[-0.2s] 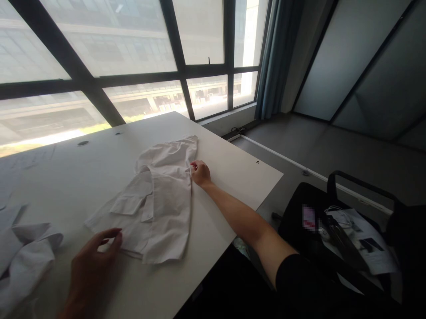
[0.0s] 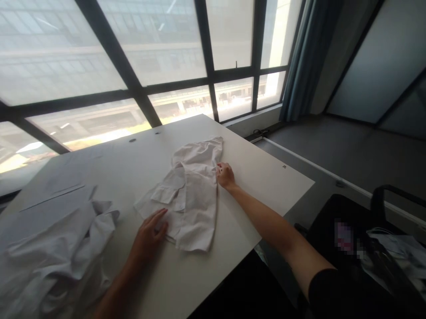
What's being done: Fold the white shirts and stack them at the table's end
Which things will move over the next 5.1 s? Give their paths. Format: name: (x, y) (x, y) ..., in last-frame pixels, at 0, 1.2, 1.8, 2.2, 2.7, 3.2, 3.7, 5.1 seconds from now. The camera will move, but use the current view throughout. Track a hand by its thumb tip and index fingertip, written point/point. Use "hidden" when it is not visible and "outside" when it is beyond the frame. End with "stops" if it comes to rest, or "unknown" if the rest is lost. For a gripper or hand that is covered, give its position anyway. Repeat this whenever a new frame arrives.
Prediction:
white button-up shirt: (192, 189) (185, 190) (182, 191) (180, 194) (186, 194) (195, 191) (202, 200) (208, 202)
left hand: (165, 222)/(166, 211) (156, 230)/(164, 220) (165, 232)/(167, 226) (197, 247)/(200, 238) (158, 201)/(159, 193) (165, 204)/(167, 195) (179, 225)/(175, 213) (178, 181)/(176, 175)
right hand: (218, 170)/(216, 165) (205, 188)/(201, 181) (197, 179)/(199, 169) (197, 174)/(193, 168) (177, 165)/(181, 168) (221, 152)/(223, 149) (214, 179)/(212, 170) (233, 155)/(235, 154)

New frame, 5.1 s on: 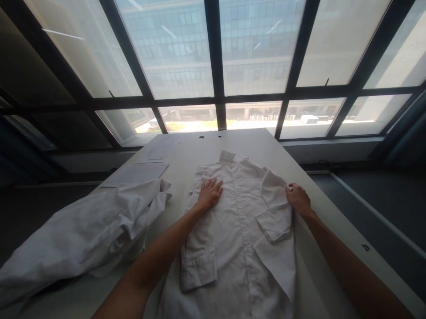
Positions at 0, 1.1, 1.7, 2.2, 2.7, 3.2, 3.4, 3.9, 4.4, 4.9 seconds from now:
white button-up shirt: (240, 226) (235, 226) (234, 224) (234, 218) (233, 224) (236, 224) stops
left hand: (222, 189)/(222, 181) (216, 192)/(217, 184) (250, 194)/(252, 187) (262, 233)/(259, 225) (286, 249)/(294, 243) (275, 223)/(279, 216) (243, 192)/(245, 190) (248, 210)/(246, 202) (232, 212)/(236, 202) (258, 236)/(254, 231)
right hand: (287, 188)/(289, 186) (288, 161)/(287, 164) (273, 207)/(269, 200) (278, 206)/(275, 204) (318, 165)/(318, 169) unknown

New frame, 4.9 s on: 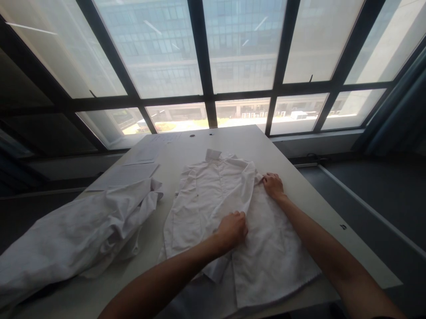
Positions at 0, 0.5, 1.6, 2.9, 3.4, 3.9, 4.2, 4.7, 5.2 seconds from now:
left hand: (248, 226)/(244, 222) (209, 188)/(210, 191) (193, 198)/(190, 195) (242, 159)/(242, 158) (241, 153)/(241, 150) (249, 156)/(247, 158) (250, 158)/(250, 153) (260, 167)/(257, 161) (254, 161)/(251, 156)
right hand: (264, 179)/(261, 178) (264, 178)/(262, 177) (263, 177)/(257, 173) (266, 177)/(263, 176) (267, 177)/(264, 177) (270, 178)/(268, 178) (271, 176)/(268, 173) (257, 190)/(264, 180) (255, 181)/(261, 173)

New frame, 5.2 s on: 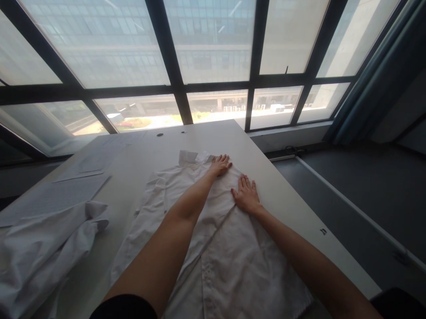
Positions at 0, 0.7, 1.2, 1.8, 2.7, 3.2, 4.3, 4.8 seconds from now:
white button-up shirt: (204, 236) (204, 234) (205, 233) (201, 241) (187, 260) (193, 255) (209, 236) (206, 238)
left hand: (232, 163)/(229, 157) (242, 176)/(243, 168) (218, 206)/(223, 193) outside/(158, 269) (53, 284)/(56, 308) (177, 270)/(195, 260) (146, 209)/(159, 201) (176, 207)/(181, 195)
right hand: (233, 188)/(240, 177) (243, 187)/(242, 176) (244, 189)/(245, 178) (215, 213)/(211, 201) (182, 242)/(179, 227) (189, 228)/(190, 219) (243, 200)/(246, 200) (250, 200)/(253, 194)

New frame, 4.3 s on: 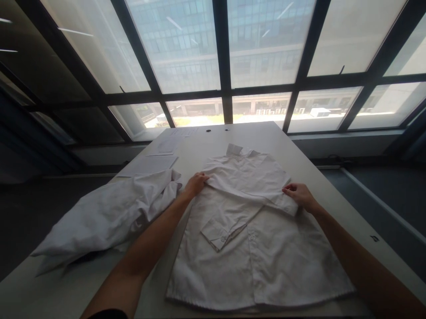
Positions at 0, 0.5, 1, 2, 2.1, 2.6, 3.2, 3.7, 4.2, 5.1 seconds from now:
white button-up shirt: (248, 213) (247, 213) (248, 214) (248, 215) (247, 215) (247, 214) (247, 209) (245, 204) (245, 206) (250, 211)
left hand: (202, 181)/(210, 178) (225, 183)/(228, 176) (220, 206)/(218, 203) (229, 200)/(231, 198) (230, 196)/(232, 188) (216, 205)/(216, 198) (214, 203)/(212, 205) (213, 202)/(210, 209) (209, 204)/(207, 204) (230, 226)/(237, 211)
right hand: (282, 189)/(284, 191) (289, 191)/(291, 187) (290, 201)/(294, 189) (291, 202)/(290, 191) (291, 202)/(288, 191) (281, 185)/(280, 180) (264, 166)/(266, 161) (262, 163)/(259, 163) (265, 159)/(265, 157) (274, 170)/(275, 163)

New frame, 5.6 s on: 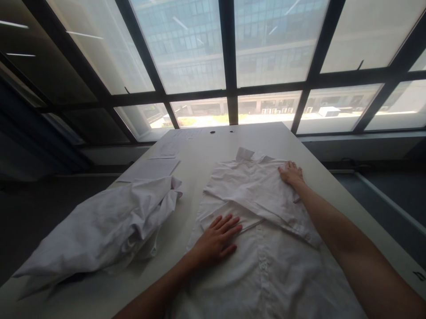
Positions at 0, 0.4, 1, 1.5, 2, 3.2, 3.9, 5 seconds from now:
white button-up shirt: (258, 223) (259, 223) (257, 228) (261, 227) (258, 230) (255, 227) (252, 229) (253, 235)
left hand: (236, 247)/(244, 227) (230, 235)/(240, 223) (220, 226)/(235, 220) (231, 240)/(239, 221) (230, 254)/(234, 230) (236, 183)/(231, 174) (245, 198)/(242, 186) (252, 215)/(254, 203)
right hand: (280, 167)/(286, 162) (308, 165)/(303, 161) (309, 190)/(307, 188) (294, 190)/(298, 181) (285, 186)/(291, 178) (262, 203)/(262, 190) (247, 214)/(245, 197) (296, 210)/(301, 207)

